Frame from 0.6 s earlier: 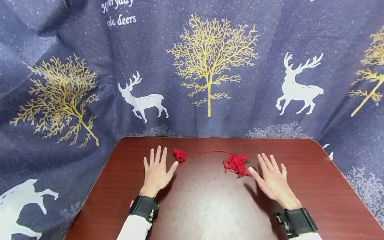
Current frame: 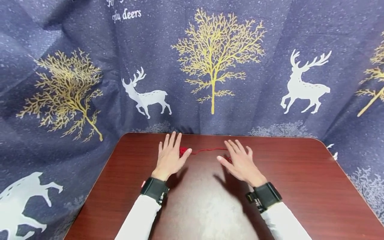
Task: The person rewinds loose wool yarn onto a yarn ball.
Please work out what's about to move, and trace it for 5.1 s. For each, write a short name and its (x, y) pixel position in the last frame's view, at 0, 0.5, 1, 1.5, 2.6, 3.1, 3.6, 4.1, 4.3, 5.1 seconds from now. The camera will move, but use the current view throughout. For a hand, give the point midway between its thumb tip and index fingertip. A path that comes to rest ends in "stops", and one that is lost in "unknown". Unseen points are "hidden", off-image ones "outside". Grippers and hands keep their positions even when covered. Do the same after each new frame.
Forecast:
small red yarn ball: (183, 152) (183, 152) (182, 152) (182, 153) (183, 152) (189, 151) (195, 158) (203, 162) (203, 159) (194, 140)
loose tangle of red yarn: (230, 160) (230, 160) (230, 160) (230, 160) (238, 159) (240, 160) (242, 157) (231, 165) (230, 168) (240, 162)
left hand: (185, 142) (183, 144) (183, 151) (182, 156) (188, 154) (191, 150) (197, 160) (204, 163) (202, 158) (192, 142)
right hand: (222, 150) (195, 154) (191, 157) (191, 159) (193, 149) (199, 151) (207, 146) (213, 141) (213, 145) (204, 165)

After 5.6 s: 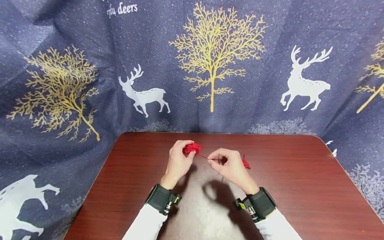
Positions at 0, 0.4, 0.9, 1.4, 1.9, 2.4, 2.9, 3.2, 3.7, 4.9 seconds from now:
small red yarn ball: (193, 148) (198, 161) (204, 172) (205, 160) (197, 144) (192, 148) (195, 158) (199, 162) (203, 163) (188, 144)
loose tangle of red yarn: (245, 163) (235, 174) (237, 172) (228, 175) (239, 169) (230, 186) (227, 184) (229, 183) (229, 182) (226, 193)
left hand: (193, 147) (199, 162) (206, 173) (204, 160) (195, 144) (192, 147) (196, 157) (199, 162) (200, 162) (186, 144)
right hand: (208, 161) (218, 150) (219, 140) (209, 150) (204, 163) (206, 161) (214, 147) (218, 141) (217, 142) (204, 171)

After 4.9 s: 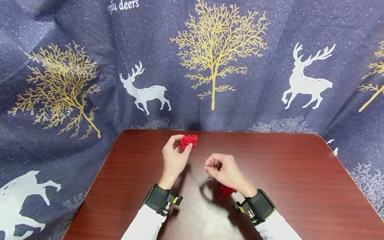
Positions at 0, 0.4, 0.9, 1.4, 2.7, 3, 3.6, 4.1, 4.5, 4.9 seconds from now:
small red yarn ball: (189, 141) (190, 148) (199, 162) (207, 171) (193, 146) (194, 154) (199, 163) (201, 162) (199, 155) (195, 148)
loose tangle of red yarn: (227, 191) (227, 185) (227, 182) (228, 182) (224, 195) (224, 188) (226, 183) (226, 182) (224, 183) (224, 191)
left hand: (187, 141) (190, 148) (199, 163) (206, 171) (191, 147) (194, 154) (198, 164) (200, 162) (196, 154) (191, 148)
right hand: (205, 169) (210, 162) (222, 145) (224, 141) (205, 173) (209, 165) (218, 146) (220, 144) (212, 157) (209, 173)

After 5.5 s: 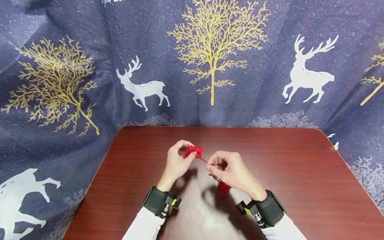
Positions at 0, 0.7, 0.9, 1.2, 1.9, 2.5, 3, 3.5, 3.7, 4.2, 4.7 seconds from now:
small red yarn ball: (194, 152) (199, 161) (202, 164) (203, 165) (195, 140) (200, 148) (206, 161) (207, 136) (208, 130) (207, 139) (208, 153)
loose tangle of red yarn: (224, 187) (224, 180) (224, 181) (224, 179) (223, 183) (224, 179) (223, 179) (223, 180) (223, 181) (224, 176) (227, 163)
left hand: (194, 150) (200, 161) (202, 164) (203, 166) (193, 139) (200, 148) (205, 160) (205, 136) (206, 130) (207, 138) (207, 153)
right hand: (208, 169) (209, 151) (211, 141) (213, 138) (204, 160) (210, 146) (215, 134) (210, 146) (209, 151) (216, 144) (223, 132)

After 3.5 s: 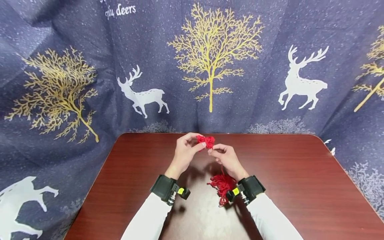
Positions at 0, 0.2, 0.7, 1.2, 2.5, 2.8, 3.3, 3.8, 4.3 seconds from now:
small red yarn ball: (206, 141) (207, 136) (206, 145) (207, 158) (199, 144) (201, 155) (207, 165) (205, 154) (201, 145)
loose tangle of red yarn: (223, 186) (223, 187) (223, 182) (226, 168) (226, 180) (227, 176) (228, 174) (224, 176) (222, 183)
left hand: (204, 141) (204, 136) (205, 144) (206, 158) (199, 143) (202, 154) (208, 165) (203, 153) (199, 146)
right hand: (209, 152) (208, 157) (215, 149) (221, 138) (212, 160) (217, 153) (219, 147) (213, 155) (208, 165)

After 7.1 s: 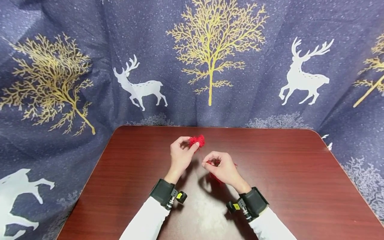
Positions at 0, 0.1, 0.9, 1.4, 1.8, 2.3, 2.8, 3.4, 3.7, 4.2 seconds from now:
small red yarn ball: (197, 141) (197, 143) (204, 156) (202, 147) (196, 141) (199, 154) (205, 162) (204, 153) (202, 151) (200, 147)
loose tangle of red yarn: (218, 178) (219, 177) (225, 167) (218, 174) (216, 178) (221, 173) (225, 170) (220, 175) (217, 176) (215, 176)
left hand: (195, 142) (196, 143) (202, 155) (199, 147) (194, 142) (199, 152) (204, 160) (200, 151) (199, 148) (204, 149)
right hand: (204, 164) (205, 162) (216, 143) (208, 154) (205, 163) (210, 156) (213, 150) (208, 159) (206, 163) (205, 162)

